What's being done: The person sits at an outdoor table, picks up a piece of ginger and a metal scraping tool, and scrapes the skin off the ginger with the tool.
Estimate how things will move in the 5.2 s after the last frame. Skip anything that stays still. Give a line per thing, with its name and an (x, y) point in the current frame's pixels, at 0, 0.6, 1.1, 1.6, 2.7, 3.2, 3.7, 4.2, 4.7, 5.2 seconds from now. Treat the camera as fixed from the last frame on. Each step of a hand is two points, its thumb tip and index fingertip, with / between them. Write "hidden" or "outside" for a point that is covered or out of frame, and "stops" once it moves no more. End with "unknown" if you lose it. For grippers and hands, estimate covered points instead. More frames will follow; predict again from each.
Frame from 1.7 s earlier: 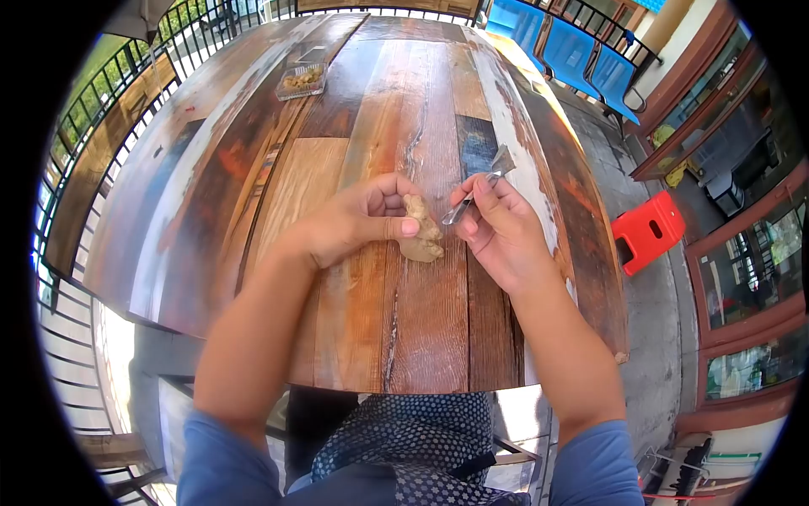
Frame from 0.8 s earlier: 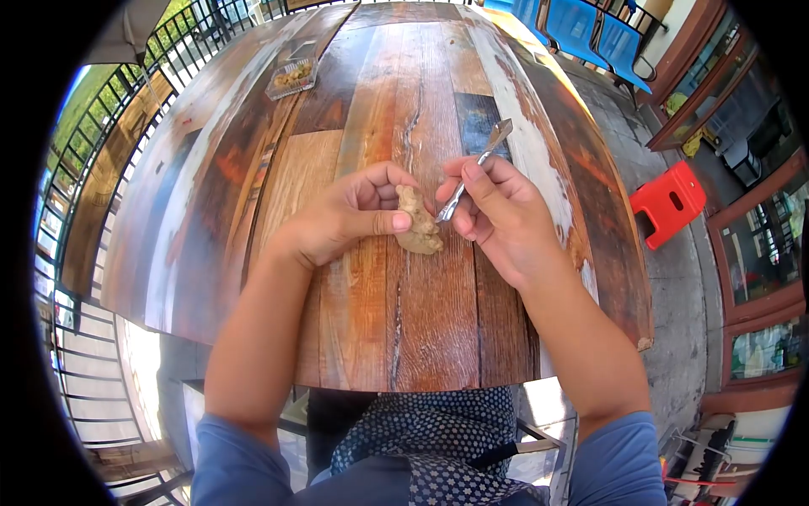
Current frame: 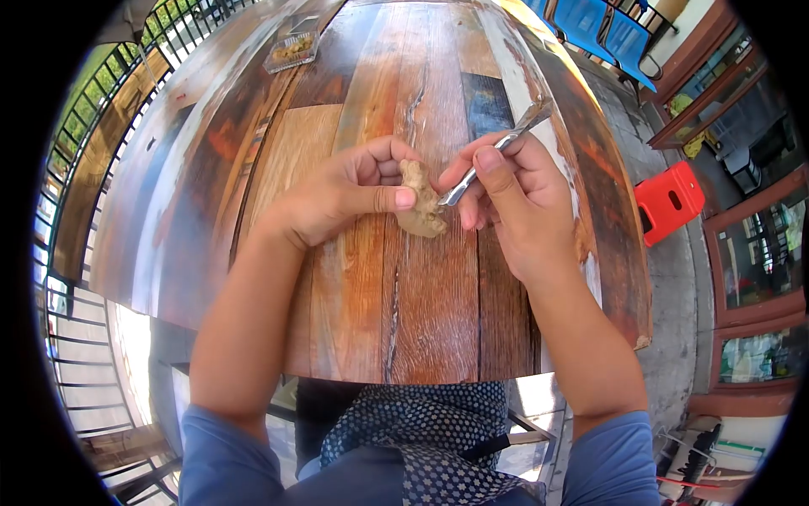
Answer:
right hand: (483, 151)/(469, 162) (481, 154)/(470, 160) (475, 165)/(463, 163) (470, 169)/(459, 164) (475, 166)/(458, 164) (475, 165)/(459, 163) (478, 160)/(460, 164) (481, 158)/(466, 160) (482, 156)/(467, 160) (496, 147)/(478, 155)

